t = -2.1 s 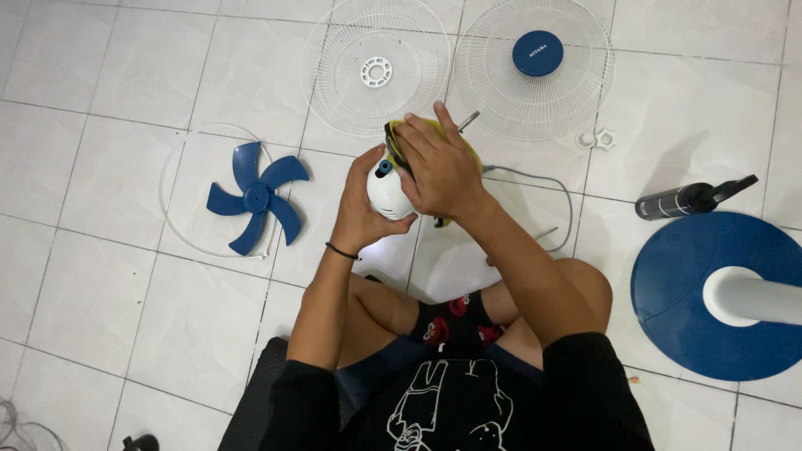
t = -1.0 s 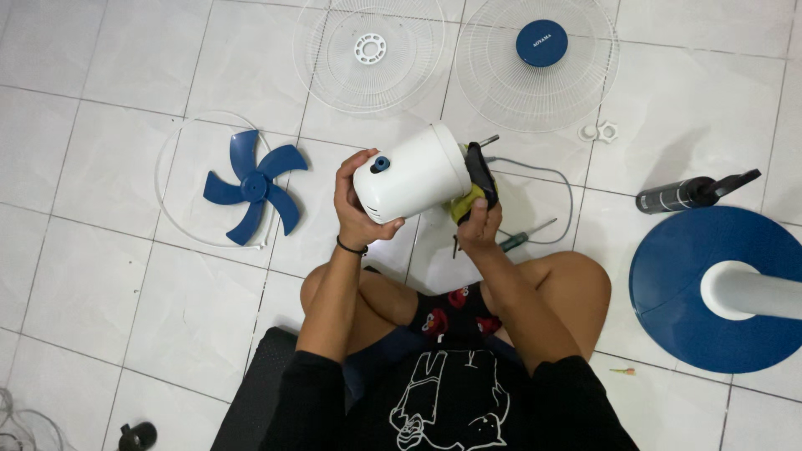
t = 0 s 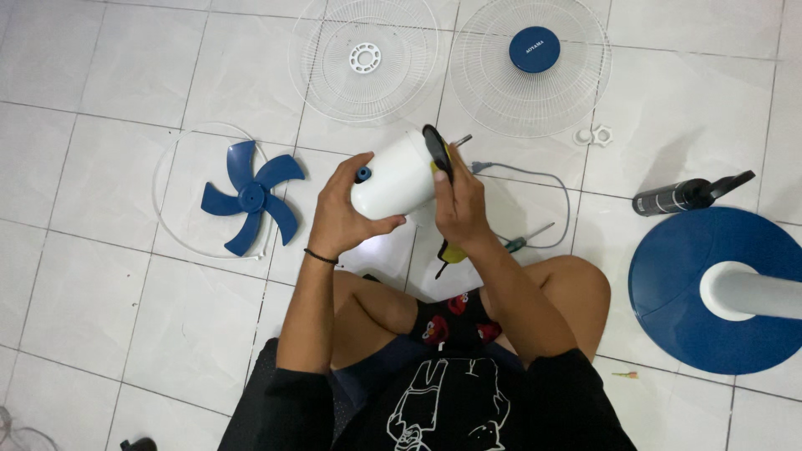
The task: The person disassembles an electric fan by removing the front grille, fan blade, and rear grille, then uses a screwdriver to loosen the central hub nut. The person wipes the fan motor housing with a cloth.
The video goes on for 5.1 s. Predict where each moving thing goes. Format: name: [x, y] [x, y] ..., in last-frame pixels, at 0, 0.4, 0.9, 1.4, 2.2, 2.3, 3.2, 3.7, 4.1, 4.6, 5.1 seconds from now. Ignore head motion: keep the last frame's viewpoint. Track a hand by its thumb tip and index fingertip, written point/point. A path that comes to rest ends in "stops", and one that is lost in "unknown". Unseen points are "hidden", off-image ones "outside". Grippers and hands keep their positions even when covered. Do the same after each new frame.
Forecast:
white fan motor housing: [400, 174] [392, 176] [406, 184] [409, 186] [414, 191] [412, 190] [378, 182] [382, 194] stops
yellow and black cloth: [441, 169] [445, 196] [453, 185] [449, 177] [455, 210] [451, 208] [460, 201] [415, 187] [403, 183] [422, 202] [434, 201]
left hand: [402, 222]/[371, 155] [398, 215]/[363, 154] [409, 224]/[385, 163] [417, 226]/[387, 162] [409, 236]/[389, 163] [404, 235]/[384, 158] [383, 224]/[388, 155] [369, 214]/[400, 181] [379, 211]/[397, 176] [389, 221]/[400, 172] [388, 216]/[402, 173]
right hand: [443, 172]/[439, 144] [439, 211]/[447, 180] [404, 213]/[394, 172] [411, 211]/[405, 176] [463, 210]/[467, 186] [460, 214]/[462, 192] [463, 202]/[466, 188] [426, 194]/[409, 180] [418, 205]/[409, 194] [417, 202]/[415, 183] [415, 206]/[422, 177]

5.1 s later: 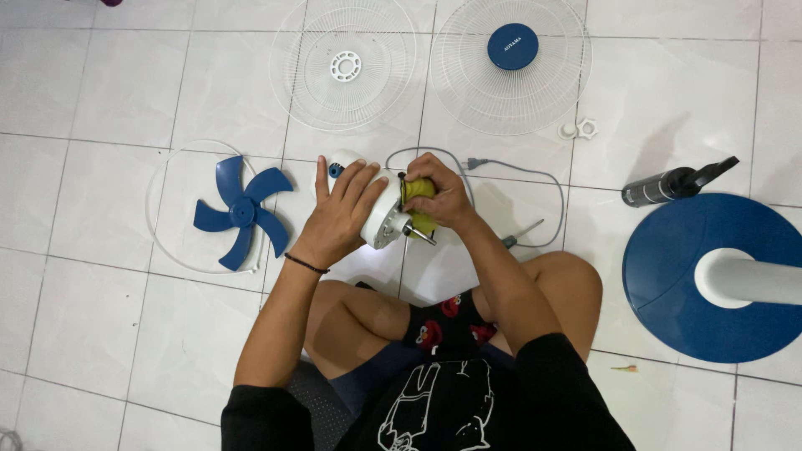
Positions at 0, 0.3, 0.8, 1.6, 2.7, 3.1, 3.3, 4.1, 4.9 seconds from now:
white fan motor housing: [368, 198] [366, 190] [385, 176] [409, 186] [370, 180] [365, 182] [365, 184] [369, 178] [410, 172]
yellow and black cloth: [419, 203] [422, 200] [425, 213] [469, 223] [407, 214] [428, 214] [410, 204] [392, 198] [448, 209]
left hand: [374, 221]/[382, 178] [370, 224]/[372, 162] [385, 208]/[392, 144] [405, 191]/[435, 154] [380, 222]/[376, 154] [373, 221]/[367, 152] [374, 222]/[367, 152] [377, 216]/[370, 148] [417, 228]/[398, 140]
right hand: [401, 209]/[405, 179] [420, 185]/[423, 168] [449, 204]/[443, 172] [491, 207]/[488, 195] [402, 212]/[402, 205] [404, 212]/[403, 205] [419, 196]/[415, 186] [397, 213]/[396, 208] [440, 180]/[450, 150]

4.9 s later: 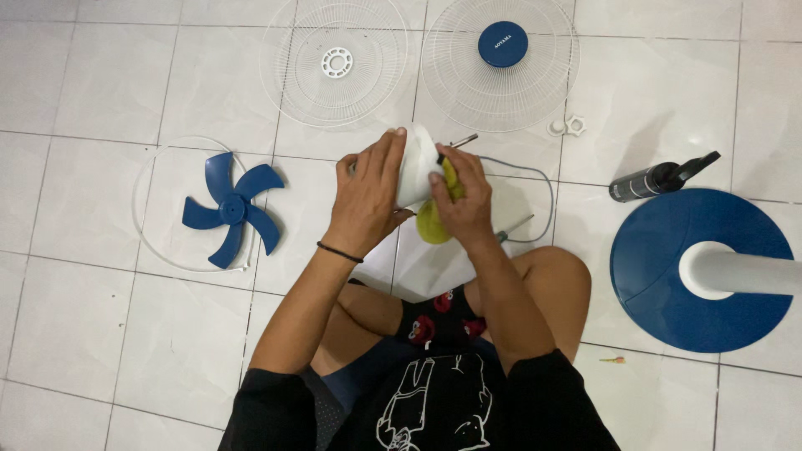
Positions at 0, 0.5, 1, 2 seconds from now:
white fan motor housing: [401, 168] [410, 171] [409, 170] [419, 165]
yellow and black cloth: [439, 204] [461, 211] [491, 207] [439, 202]
left hand: [408, 224]/[390, 135] [415, 221]/[371, 155] [421, 219]/[375, 156] [422, 211]/[375, 158]
right hand: [431, 176]/[441, 146] [497, 179]/[491, 162] [408, 177]/[405, 156] [406, 199]/[399, 187]

